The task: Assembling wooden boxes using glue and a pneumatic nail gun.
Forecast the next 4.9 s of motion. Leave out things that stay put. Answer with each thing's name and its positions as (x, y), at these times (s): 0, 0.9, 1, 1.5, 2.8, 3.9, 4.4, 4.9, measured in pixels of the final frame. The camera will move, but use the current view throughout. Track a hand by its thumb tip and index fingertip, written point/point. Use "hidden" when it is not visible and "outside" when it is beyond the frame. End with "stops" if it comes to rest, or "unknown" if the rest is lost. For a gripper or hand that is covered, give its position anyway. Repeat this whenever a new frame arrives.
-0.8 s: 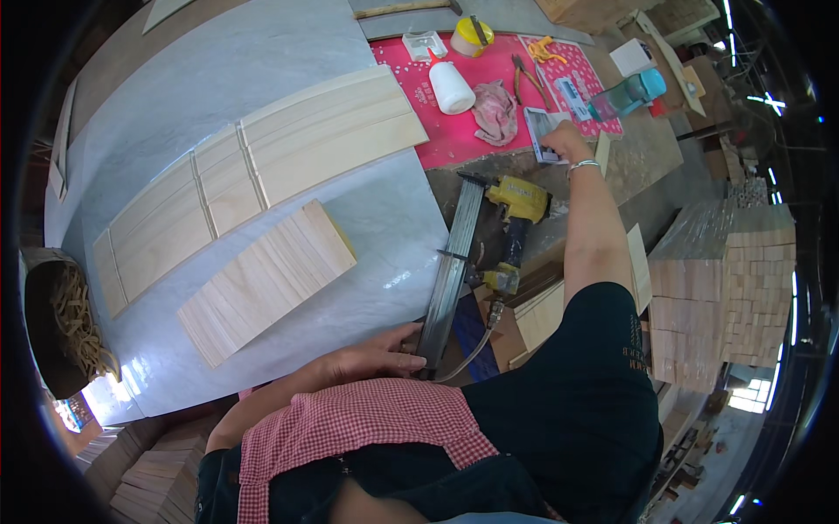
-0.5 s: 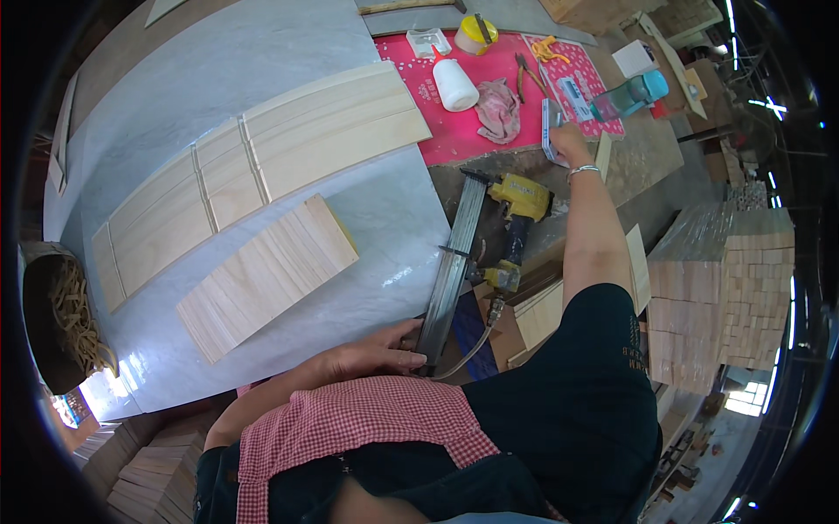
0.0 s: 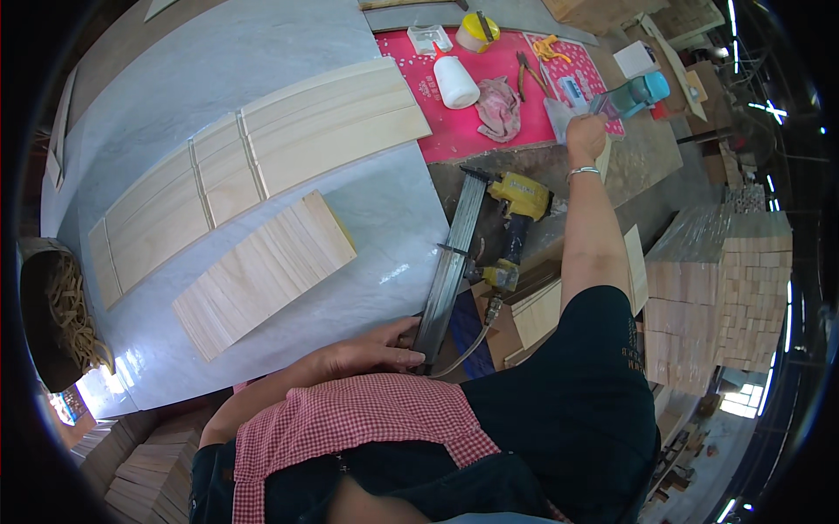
yellow pneumatic nail gun: (497, 227) (497, 227) (496, 229) (485, 234) (491, 231) (355, 321) (335, 325) (270, 361)
light wooden box: (265, 272) (265, 272) (265, 272) (265, 272) (265, 272) (240, 290) (231, 294) (224, 307)
silver strip of nails: hidden (540, 124) (540, 125) (494, 206) hidden hidden hidden hidden
left hand: (423, 356)/(430, 329) (425, 358)/(433, 328) (426, 360)/(432, 328) (431, 364)/(430, 330) (428, 372)/(421, 333) (227, 338)/(200, 313) (233, 339)/(202, 303) (235, 333)/(195, 290)
right hand: (588, 118)/(593, 125) (547, 127)/(550, 132) (547, 128)/(550, 135) (504, 201)/(503, 191) (521, 213)/(535, 210) (353, 350)/(368, 335) (332, 351)/(355, 345) (274, 392)/(285, 362)

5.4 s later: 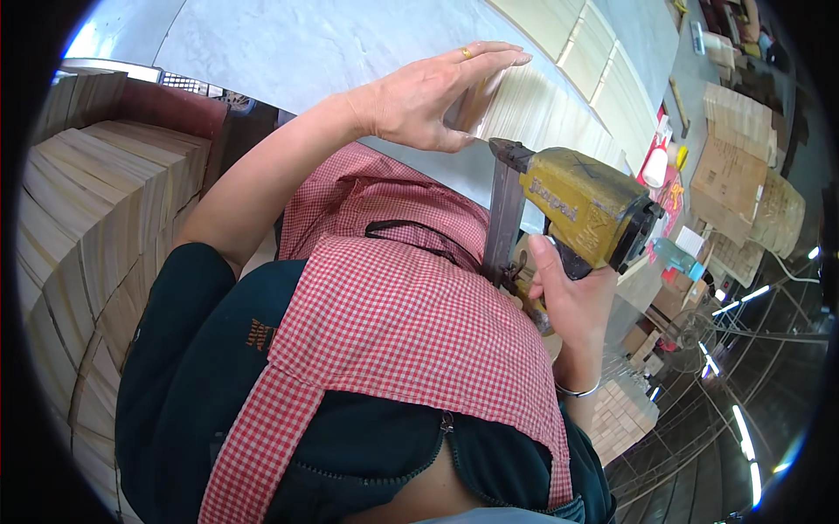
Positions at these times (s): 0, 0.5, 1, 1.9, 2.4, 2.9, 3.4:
yellow pneumatic nail gun: (572, 216) (587, 181) (611, 154) (647, 154) (647, 184) (642, 174) (663, 218)
light wooden box: (544, 118) (525, 98) (525, 98) (525, 98) (557, 140) (555, 139) (573, 131)
left hand: (461, 126)/(522, 61) (414, 88)/outside (422, 99)/(436, 4) (461, 103)/(474, 41) (529, 161)/(553, 125) (528, 158)/(552, 125) (541, 151)/(551, 99)
right hand: (539, 234)/(550, 234) (553, 204)/(574, 189) (581, 175)/(594, 168) (626, 163)/(630, 168) (633, 196)/(631, 205) (626, 188)/(625, 194) (646, 224)/(650, 225)

